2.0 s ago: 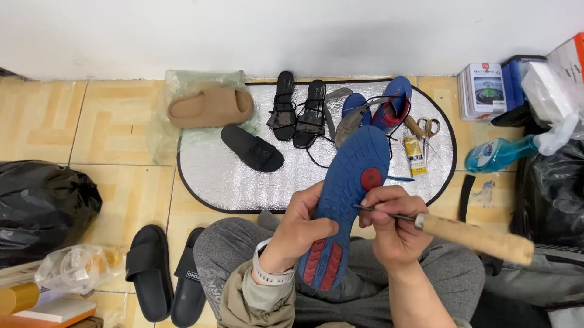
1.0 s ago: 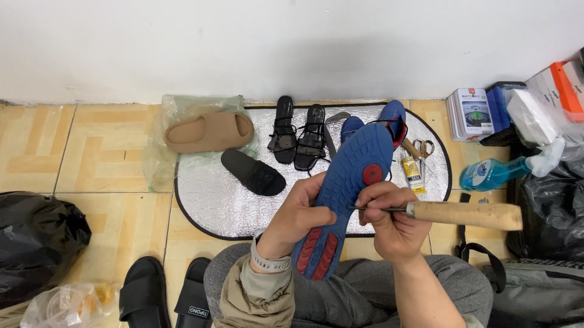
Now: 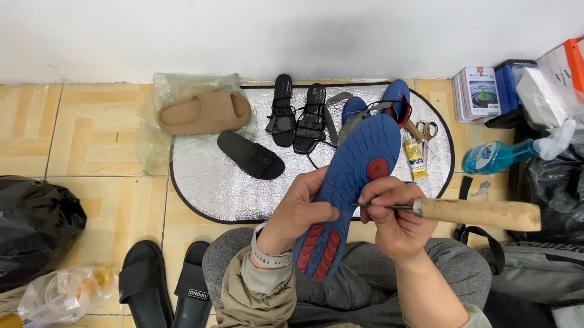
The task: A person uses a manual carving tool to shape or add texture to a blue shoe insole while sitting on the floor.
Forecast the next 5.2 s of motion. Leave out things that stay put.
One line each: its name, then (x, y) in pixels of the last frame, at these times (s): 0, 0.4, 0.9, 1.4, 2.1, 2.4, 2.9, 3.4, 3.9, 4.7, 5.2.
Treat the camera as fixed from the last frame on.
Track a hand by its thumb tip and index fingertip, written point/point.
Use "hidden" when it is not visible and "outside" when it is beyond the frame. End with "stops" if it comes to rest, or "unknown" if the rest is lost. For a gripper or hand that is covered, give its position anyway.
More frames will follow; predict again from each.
blue shoe sole with red pads: (347, 191) (349, 193) (349, 195) (348, 194) (353, 198) (349, 192) (349, 194) (344, 196) (344, 198) (346, 204) (344, 210)
wooden-handled carving tool: (449, 210) (456, 206) (451, 205) (447, 207) (461, 223) (436, 245) (444, 235) (453, 215) (449, 211) (481, 209) (453, 215)
left hand: (336, 213)/(352, 192) (340, 217)/(356, 189) (337, 216)/(355, 193) (337, 216)/(351, 197) (343, 219)/(356, 195) (340, 216)/(351, 193) (338, 220)/(351, 196) (336, 223)/(349, 199) (330, 225)/(351, 195) (330, 226)/(350, 201) (332, 231)/(357, 201)
right hand: (373, 204)/(379, 204) (386, 196)/(387, 197) (382, 198)/(384, 201) (379, 200)/(382, 201) (402, 193)/(406, 194) (377, 213)/(386, 215) (374, 198)/(379, 205) (370, 193)/(377, 198) (372, 203)/(384, 201) (402, 205)/(415, 200) (374, 206)/(389, 206)

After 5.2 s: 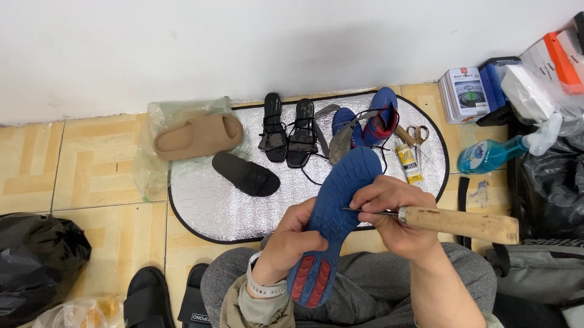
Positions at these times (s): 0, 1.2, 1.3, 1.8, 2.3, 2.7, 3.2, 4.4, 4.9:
wooden-handled carving tool: (433, 220) (436, 209) (433, 214) (431, 215) (432, 217) (432, 216) (431, 216) (433, 211) (431, 240)
right hand: (357, 216)/(371, 215) (364, 212)/(374, 209) (362, 220)/(374, 219) (363, 220)/(373, 219) (363, 219)/(370, 222) (362, 208)/(369, 212) (361, 208)/(366, 212) (367, 207)/(372, 211) (364, 229)/(374, 226)

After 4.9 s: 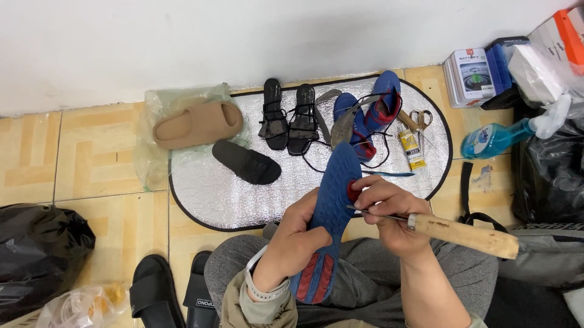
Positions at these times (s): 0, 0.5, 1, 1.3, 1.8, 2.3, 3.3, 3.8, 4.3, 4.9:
blue shoe sole with red pads: (329, 220) (329, 222) (329, 225) (331, 224) (337, 224) (336, 207) (332, 212) (332, 213) (330, 210) (301, 170)
wooden-handled carving tool: (434, 227) (428, 230) (433, 224) (434, 221) (444, 213) (433, 239) (442, 224) (418, 239) (412, 262) (395, 257)
left hand: (323, 238)/(346, 204) (325, 240)/(345, 215) (325, 241)/(346, 214) (324, 241)/(347, 207) (330, 241)/(355, 208) (326, 229)/(341, 200) (324, 232)/(340, 206) (325, 234)/(343, 206) (321, 229)/(339, 205) (319, 196)/(306, 170)
right hand: (365, 216)/(376, 214) (365, 216)/(369, 215) (362, 219)/(374, 219) (364, 217)/(372, 217) (373, 202)/(385, 200) (358, 218)/(368, 220) (370, 214)/(374, 216) (349, 211)/(354, 217) (352, 223)/(346, 227) (359, 212)/(373, 223)

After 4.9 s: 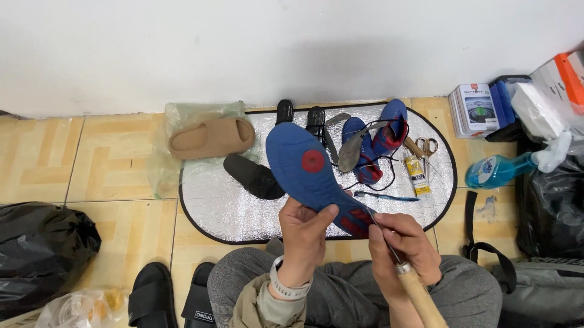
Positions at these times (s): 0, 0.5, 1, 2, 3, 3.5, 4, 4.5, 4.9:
blue shoe sole with red pads: (319, 185) (308, 192) (308, 195) (310, 196) (311, 194) (315, 195) (320, 197) (328, 211) (332, 213)
wooden-handled carving tool: (409, 277) (377, 263) (382, 260) (378, 270) (381, 269) (392, 262) (411, 248) (413, 232) (413, 233)
left hand: (336, 211)/(325, 186) (335, 211)/(327, 182) (340, 215)/(323, 183) (341, 216)/(328, 186) (338, 216)/(324, 184) (343, 218)/(332, 187) (347, 225)/(345, 210) (330, 237)/(333, 221) (331, 238)/(334, 228)
right hand: (374, 229)/(387, 242) (337, 225)/(348, 227) (342, 221)/(355, 225) (339, 231)/(348, 233) (339, 224)/(355, 232) (347, 226)/(361, 230) (349, 226)/(364, 227) (348, 224)/(360, 220) (352, 221)/(363, 219)

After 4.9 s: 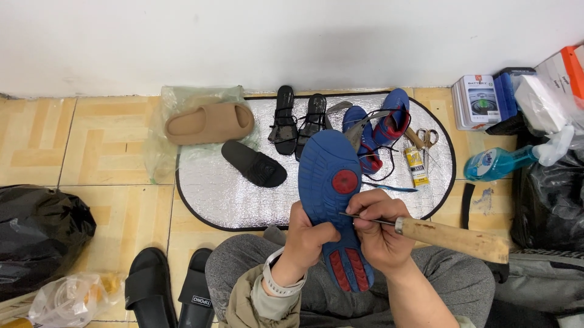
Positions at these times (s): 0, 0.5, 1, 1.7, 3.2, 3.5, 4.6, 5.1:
blue shoe sole with red pads: (334, 208) (331, 208) (336, 211) (330, 200) (286, 181) (282, 183) (268, 194) (268, 193)
wooden-handled carving tool: (424, 231) (419, 240) (430, 243) (471, 236) (347, 198) stops
blue toothbrush: (387, 187) (387, 187) (387, 187) (387, 187) (321, 197) (334, 209) (335, 213) (327, 224)
left hand: (333, 233)/(336, 223) (330, 230)/(332, 225) (332, 233)/(334, 228) (331, 225)/(343, 203) (261, 195)/(295, 176) (258, 197)/(284, 178) (246, 223)/(273, 185) (249, 220)/(274, 183)
right hand: (355, 217)/(367, 215) (349, 217)/(362, 217) (363, 219)/(374, 220) (409, 211)/(415, 211) (323, 198)/(320, 195) (335, 208)/(334, 203) (338, 217)/(334, 207) (329, 228)/(323, 220)

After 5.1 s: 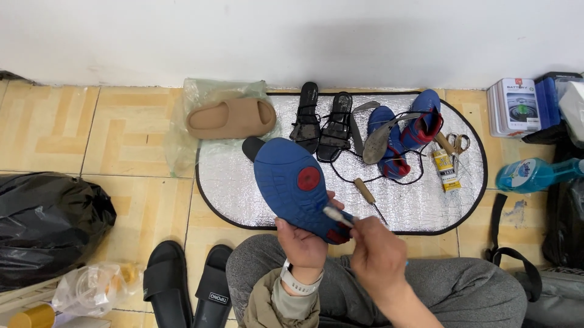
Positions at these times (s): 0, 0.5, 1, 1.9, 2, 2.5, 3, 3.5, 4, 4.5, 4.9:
blue shoe sole with red pads: (299, 193) (305, 191) (301, 193) (310, 194) (316, 191) (329, 193) (334, 203) (376, 215) (349, 197) (353, 185) (334, 162)
wooden-handled carving tool: (370, 200) (370, 200) (370, 200) (370, 200) (370, 200) (366, 201) (378, 199) (528, 285) (458, 267) (473, 230) (423, 271)
blue toothbrush: (358, 228) (361, 240) (386, 231) (439, 203) (436, 210) (445, 206) stops
left hand: (280, 220)/(306, 183) (278, 213)/(310, 181) (276, 216)/(301, 186) (276, 209)/(319, 191) (281, 201)/(326, 187) (297, 183)/(338, 179) (300, 185)/(347, 185) (363, 181)/(396, 205) (327, 170)/(356, 200) (317, 166)/(359, 169) (300, 173)/(348, 149)
right hand: (359, 232)/(354, 224) (357, 242)/(351, 227) (376, 234)/(370, 223) (409, 195)/(409, 193) (408, 201)/(408, 199) (370, 224)/(384, 212) (375, 223)/(375, 225) (431, 258)/(449, 259) (378, 238)/(404, 245) (379, 215)/(389, 216) (363, 228)/(387, 240)

